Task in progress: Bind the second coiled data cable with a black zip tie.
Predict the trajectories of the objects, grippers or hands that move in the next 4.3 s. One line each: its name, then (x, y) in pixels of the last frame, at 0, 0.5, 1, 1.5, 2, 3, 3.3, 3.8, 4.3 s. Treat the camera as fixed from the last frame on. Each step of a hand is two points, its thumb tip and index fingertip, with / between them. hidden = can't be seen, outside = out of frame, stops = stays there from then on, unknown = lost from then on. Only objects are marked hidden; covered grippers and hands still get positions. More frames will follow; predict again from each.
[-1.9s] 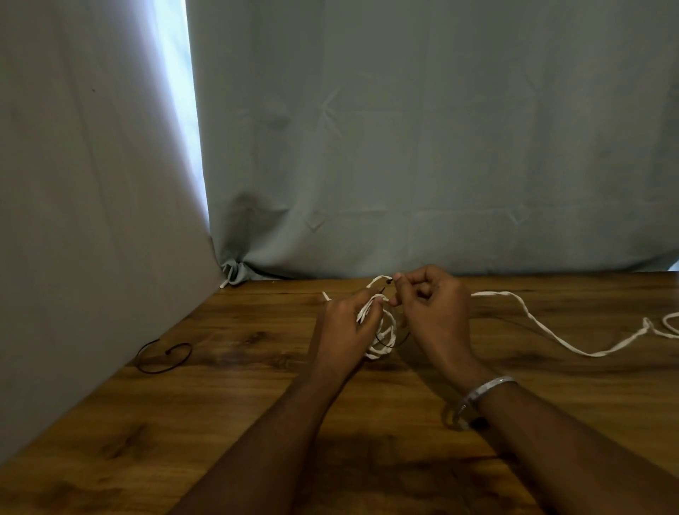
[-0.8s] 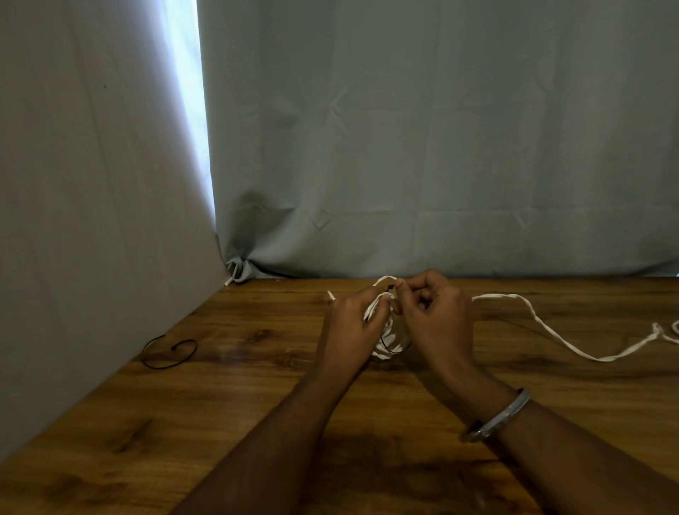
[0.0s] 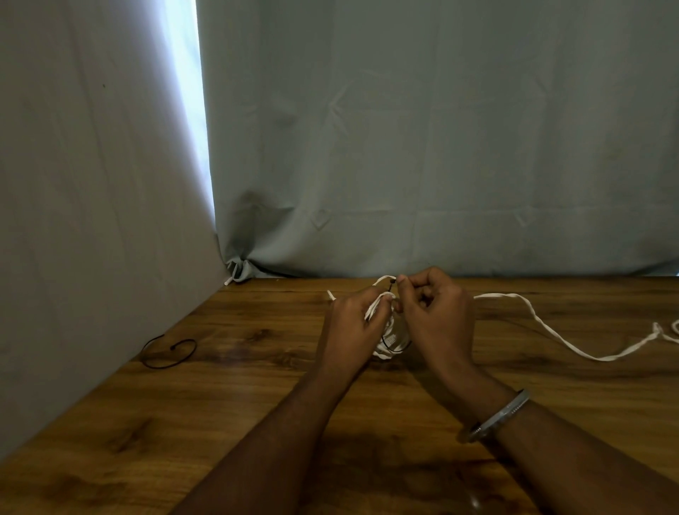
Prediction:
black zip tie: (392, 311) (391, 311) (384, 312) (396, 311) (404, 313) (404, 308) (401, 310) (396, 291) (425, 277)
left hand: (384, 294)/(393, 304) (383, 293)/(390, 309) (381, 291)/(387, 304) (383, 295)/(394, 297) (393, 297)/(398, 290) (390, 294)/(395, 284) (396, 299)/(398, 300) (392, 295)/(393, 299) (392, 292)/(399, 293)
right hand: (403, 275)/(406, 290) (402, 276)/(404, 291) (388, 287)/(391, 297) (393, 292)/(391, 289) (404, 289)/(400, 295) (404, 283)/(399, 286) (396, 291)/(393, 294) (407, 264)/(408, 260) (423, 257)/(422, 274)

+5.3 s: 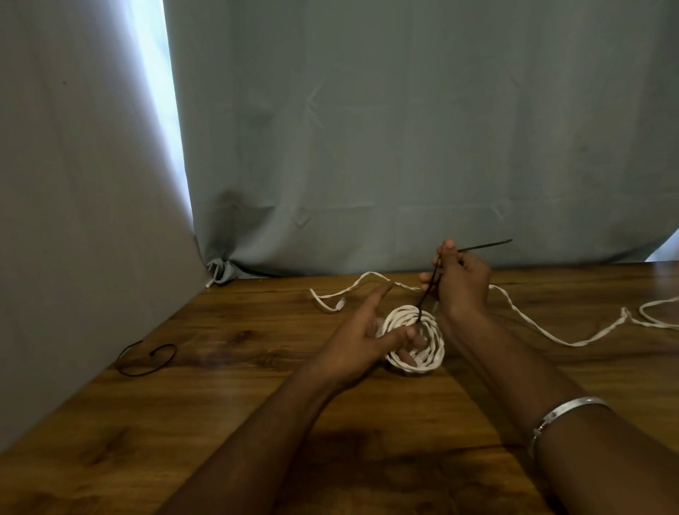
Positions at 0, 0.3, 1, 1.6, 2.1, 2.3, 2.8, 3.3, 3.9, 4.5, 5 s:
coiled white data cable: (412, 339) (403, 346) (398, 342) (382, 325) (381, 324) (385, 327) (388, 327) (388, 326) (388, 321) (369, 314) (371, 312)
black zip tie: (438, 265) (424, 272) (427, 271) (408, 259) (408, 256) (399, 259) (401, 264) (404, 256) (378, 263) (373, 300) (374, 299)
left hand: (413, 329)/(410, 294) (403, 331)/(417, 318) (405, 316)/(409, 316) (387, 300)/(387, 291) (385, 301)/(387, 288) (392, 301)/(390, 290) (393, 296)/(396, 297) (391, 305)/(390, 291) (389, 301)/(394, 293) (366, 290)/(371, 308) (366, 289)/(379, 296)
right hand: (450, 239)/(438, 252) (431, 242)/(420, 258) (430, 250)/(426, 268) (383, 270)/(385, 290) (379, 275)/(372, 289) (382, 267)/(394, 285) (390, 264)/(401, 285) (386, 266)/(390, 286) (376, 277)/(367, 297) (378, 307)/(380, 285) (378, 297)/(369, 293)

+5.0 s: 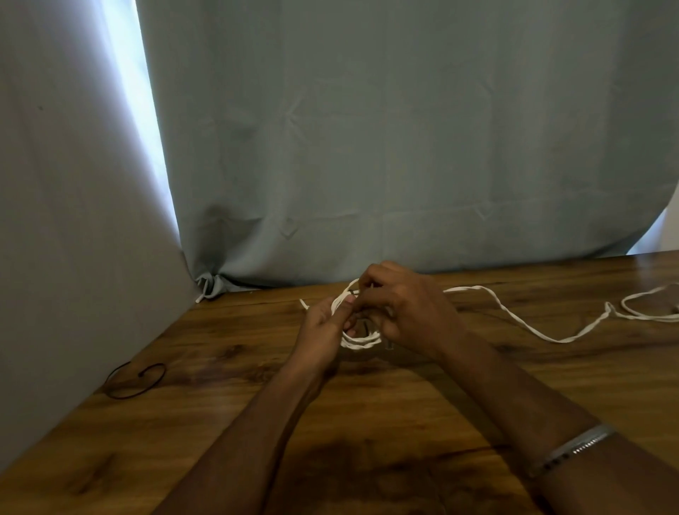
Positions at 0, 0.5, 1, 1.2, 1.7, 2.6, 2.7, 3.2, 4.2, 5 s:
coiled white data cable: (358, 321) (358, 329) (366, 335) (372, 336) (371, 333) (379, 334) (378, 334) (350, 316) (349, 339) (347, 344)
black zip tie: (360, 308) (350, 318) (365, 276) (377, 276) (377, 285) (379, 288) (377, 294) (349, 291) hidden hidden
left hand: (352, 298)/(365, 305) (346, 301)/(361, 301) (360, 306)/(371, 300) (365, 307)/(375, 304) (362, 310)/(372, 311) (372, 309)/(385, 292) (370, 308)/(384, 292) (337, 290)/(350, 287) (346, 309)/(357, 312) (346, 316)/(354, 323)
right hand: (364, 306)/(355, 302) (351, 313)/(345, 307) (359, 291)/(361, 290) (368, 283)/(369, 289) (368, 294)/(366, 299) (371, 298)/(362, 301) (370, 300)/(360, 303) (353, 296)/(359, 290) (351, 330)/(344, 323) (363, 355)/(353, 338)

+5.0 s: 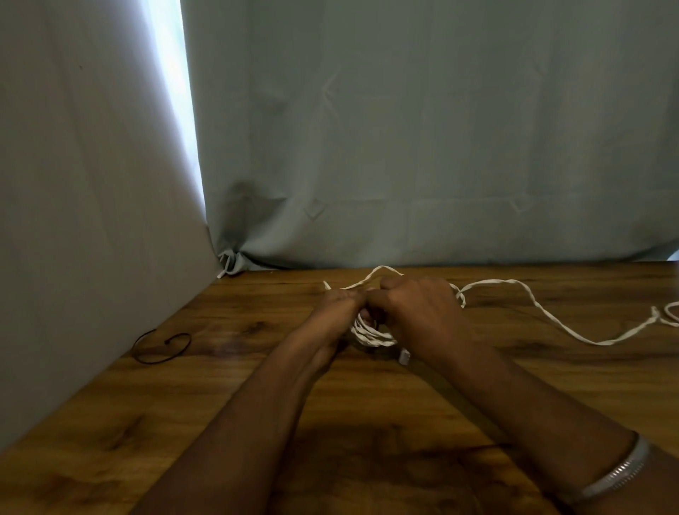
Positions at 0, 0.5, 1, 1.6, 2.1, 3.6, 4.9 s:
coiled white data cable: (371, 328) (372, 314) (370, 312) (372, 306) (379, 309) (371, 303) (377, 309)
black zip tie: hidden (375, 294) (377, 285) (386, 279) (394, 275) (380, 276) (389, 279)
left hand: (373, 300)/(380, 308) (366, 282)/(376, 303) (362, 280)/(371, 292) (368, 275)/(375, 282) (374, 279)/(383, 280) (380, 285)/(380, 276) (381, 290)/(386, 275)
right hand: (388, 341)/(380, 323) (383, 293)/(373, 290) (379, 288)/(375, 290) (387, 280)/(385, 282) (390, 274)/(390, 284) (384, 294)/(380, 283) (383, 285)/(383, 281)

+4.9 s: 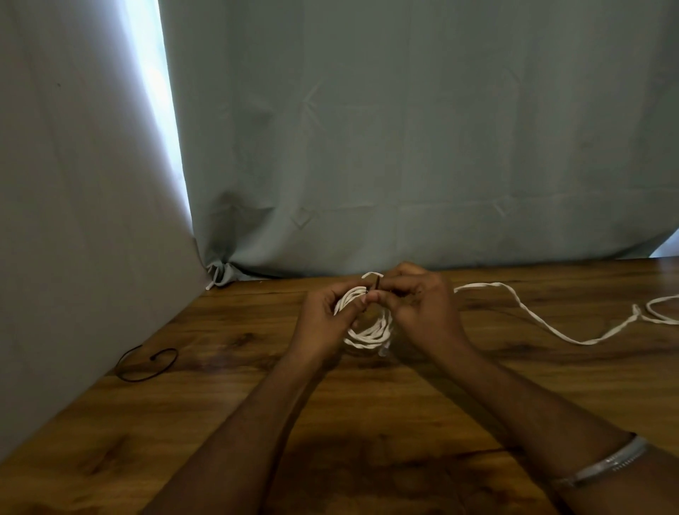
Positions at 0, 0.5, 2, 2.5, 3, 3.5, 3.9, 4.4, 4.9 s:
black zip tie: (375, 288) (367, 287) (361, 285) (360, 287) (361, 286) (366, 292) (369, 294) (369, 292) (356, 285)
left hand: (368, 298)/(372, 284) (361, 293)/(369, 280) (356, 289)/(359, 279) (356, 293)/(361, 279) (356, 291)/(361, 276) (362, 296)/(366, 280) (363, 295)/(370, 282) (363, 293)/(368, 281) (356, 290)/(356, 281)
right hand: (369, 293)/(369, 290) (371, 282)/(380, 268) (375, 290)/(367, 289) (375, 294)/(381, 270) (381, 288)/(400, 257) (379, 293)/(388, 263) (383, 306)/(371, 272) (377, 303)/(375, 267) (369, 298)/(374, 297)

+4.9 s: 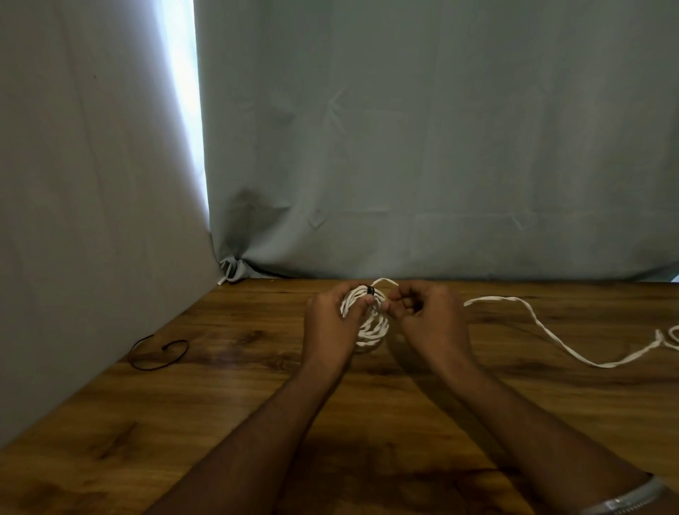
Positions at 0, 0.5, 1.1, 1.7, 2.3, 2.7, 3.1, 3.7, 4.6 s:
coiled white data cable: (366, 316) (364, 307) (370, 314) (376, 315) (371, 310) (371, 307) (369, 308) (367, 301) (361, 299)
black zip tie: (370, 290) (360, 282) (367, 289) (377, 288) (382, 290) (384, 292) (383, 293) (383, 288) (376, 283)
left hand: (370, 295)/(369, 286) (364, 290)/(360, 284) (368, 296)/(368, 292) (377, 299)/(375, 286) (375, 298)/(379, 283) (376, 300)/(383, 280) (375, 301)/(370, 261) (376, 294)/(366, 260) (370, 289)/(355, 260)
right hand: (382, 304)/(388, 303) (371, 293)/(374, 287) (379, 314)/(368, 304) (392, 285)/(394, 277) (395, 290)/(390, 286) (395, 291)/(390, 288) (398, 294)/(387, 287) (395, 290)/(388, 287) (388, 290)/(404, 260)

